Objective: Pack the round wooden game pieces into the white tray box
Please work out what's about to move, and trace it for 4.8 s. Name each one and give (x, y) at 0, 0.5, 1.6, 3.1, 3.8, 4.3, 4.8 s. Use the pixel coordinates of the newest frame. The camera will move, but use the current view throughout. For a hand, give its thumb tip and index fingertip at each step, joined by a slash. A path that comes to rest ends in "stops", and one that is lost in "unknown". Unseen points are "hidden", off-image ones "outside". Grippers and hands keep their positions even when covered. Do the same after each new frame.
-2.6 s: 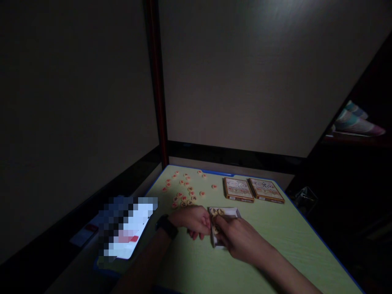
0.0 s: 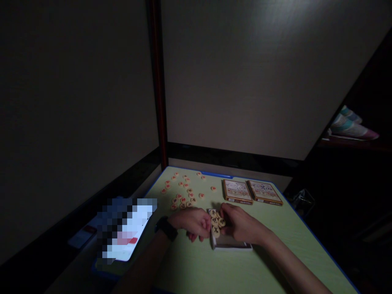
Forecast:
round wooden piece with black character: hidden hidden hidden hidden (190, 189) (182, 185) (180, 184)
left hand: (206, 238)/(207, 235) (202, 219)/(201, 216) (180, 208)/(184, 205) (195, 210)/(193, 207) (185, 188)/(188, 191) (184, 183)/(181, 183) (182, 183)/(182, 181)
right hand: (226, 231)/(224, 221) (234, 230)/(228, 221) (238, 221)/(230, 221) (192, 194)/(188, 189) (191, 192)/(187, 191) (189, 178)/(188, 176) (179, 178)/(180, 173)

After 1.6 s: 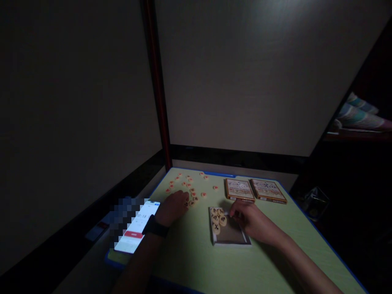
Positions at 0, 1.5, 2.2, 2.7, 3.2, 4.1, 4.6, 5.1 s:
round wooden piece with black character: hidden hidden (191, 188) (184, 185) (182, 183) (195, 192) (208, 199) (230, 229)
left hand: (183, 207)/(187, 204) (197, 208)/(195, 206) (187, 187)/(190, 190) (186, 183)/(184, 183) (184, 183)/(184, 181) (197, 190)/(199, 190) (205, 195)/(208, 192) (202, 206)/(196, 211)
right hand: (239, 219)/(230, 219) (195, 194)/(191, 189) (193, 192)/(189, 191) (192, 178)/(190, 176) (182, 178)/(184, 174) (198, 195)/(192, 192) (211, 205)/(206, 198) (235, 234)/(229, 231)

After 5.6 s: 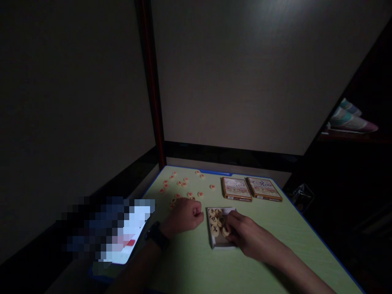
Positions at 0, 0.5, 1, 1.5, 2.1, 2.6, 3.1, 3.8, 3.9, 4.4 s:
round wooden piece with black character: hidden hidden hidden (184, 208) (184, 208) (189, 203) (209, 214) (214, 234) (215, 238) (214, 230)
round wooden piece with black character: hidden hidden hidden hidden hidden hidden hidden (220, 238) (224, 229) (229, 220)
left hand: (199, 214)/(194, 218) (199, 217)/(195, 220) (193, 205)/(189, 210) (171, 195)/(172, 199) (174, 199)/(176, 202) (189, 206)/(192, 204) (210, 224)/(205, 207) (216, 255)/(216, 226) (215, 252)/(215, 224) (217, 240)/(215, 219)
right hand: (233, 235)/(228, 234) (229, 234)/(225, 234) (233, 236)/(229, 234) (233, 225)/(231, 226) (230, 221)/(231, 226) (230, 221)/(230, 226) (225, 224)/(214, 215) (217, 242)/(207, 238) (221, 232)/(211, 230) (224, 220)/(219, 226)

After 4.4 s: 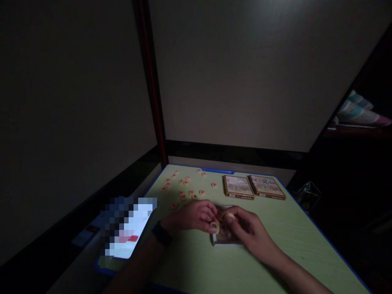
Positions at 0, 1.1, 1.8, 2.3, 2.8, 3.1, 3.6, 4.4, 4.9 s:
round wooden piece with black character: (214, 227) hidden (218, 238) (218, 238) hidden hidden hidden hidden hidden
round wooden piece with black character: (230, 217) (220, 236) hidden hidden (225, 235) (222, 238) (221, 237) (218, 236) (217, 237)
left hand: (217, 237)/(216, 217) (214, 211)/(206, 209) (213, 241)/(207, 240) (210, 242)/(210, 240) (212, 244)/(210, 242) (213, 251)/(209, 248) (212, 250)/(209, 247) (212, 248)/(208, 243) (214, 242)/(209, 244)
right hand: (224, 218)/(220, 224) (221, 243)/(220, 241) (229, 253)/(227, 251) (227, 238)/(225, 238) (225, 242)/(216, 237) (222, 243)/(218, 241) (227, 245)/(218, 241) (225, 245)/(219, 243) (226, 248)/(223, 247)

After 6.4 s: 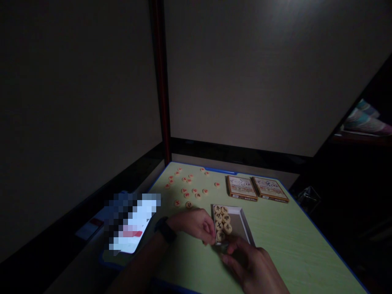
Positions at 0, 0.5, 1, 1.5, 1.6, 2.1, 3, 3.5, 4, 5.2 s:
round wooden piece with black character: hidden hidden hidden hidden hidden (205, 197) (240, 226) (238, 236) (236, 239) (228, 239)
round wooden piece with black character: hidden hidden hidden hidden hidden (190, 208) (206, 202) (219, 195) (219, 199) (228, 208)
left hand: (214, 246)/(216, 244) (214, 246)/(215, 244) (214, 247)/(215, 244) (208, 220)/(206, 222) (198, 196)/(197, 201) (189, 212)/(189, 206) (207, 207)/(210, 202) (221, 198)/(225, 193) (220, 201)/(225, 196) (230, 213)/(233, 209)
right hand: (224, 254)/(224, 253) (223, 252)/(222, 253) (222, 252)/(223, 254) (222, 252)/(224, 255) (224, 253)/(226, 257) (205, 198)/(204, 197) (248, 230)/(237, 228) (252, 239)/(238, 241) (250, 241)/(240, 241) (234, 208)/(234, 205)

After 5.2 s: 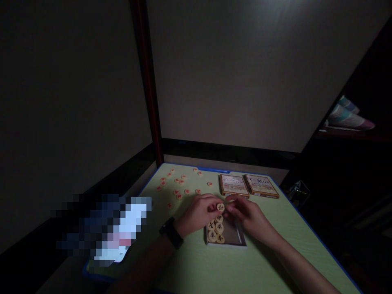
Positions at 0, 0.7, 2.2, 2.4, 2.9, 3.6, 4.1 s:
round wooden piece with black character: (220, 207) (223, 217) (221, 237) stops
left hand: (222, 212)/(225, 208) (224, 219)/(216, 207) (211, 205)/(204, 209) (211, 205)/(204, 209) (211, 203)/(204, 208) (181, 178)/(184, 177) (174, 208)/(171, 205)
right hand: (226, 207)/(226, 204) (222, 222)/(216, 218) (223, 250)/(227, 237) (223, 252)/(228, 239) (223, 252)/(229, 239) (232, 204)/(230, 201) (234, 200)/(231, 199)

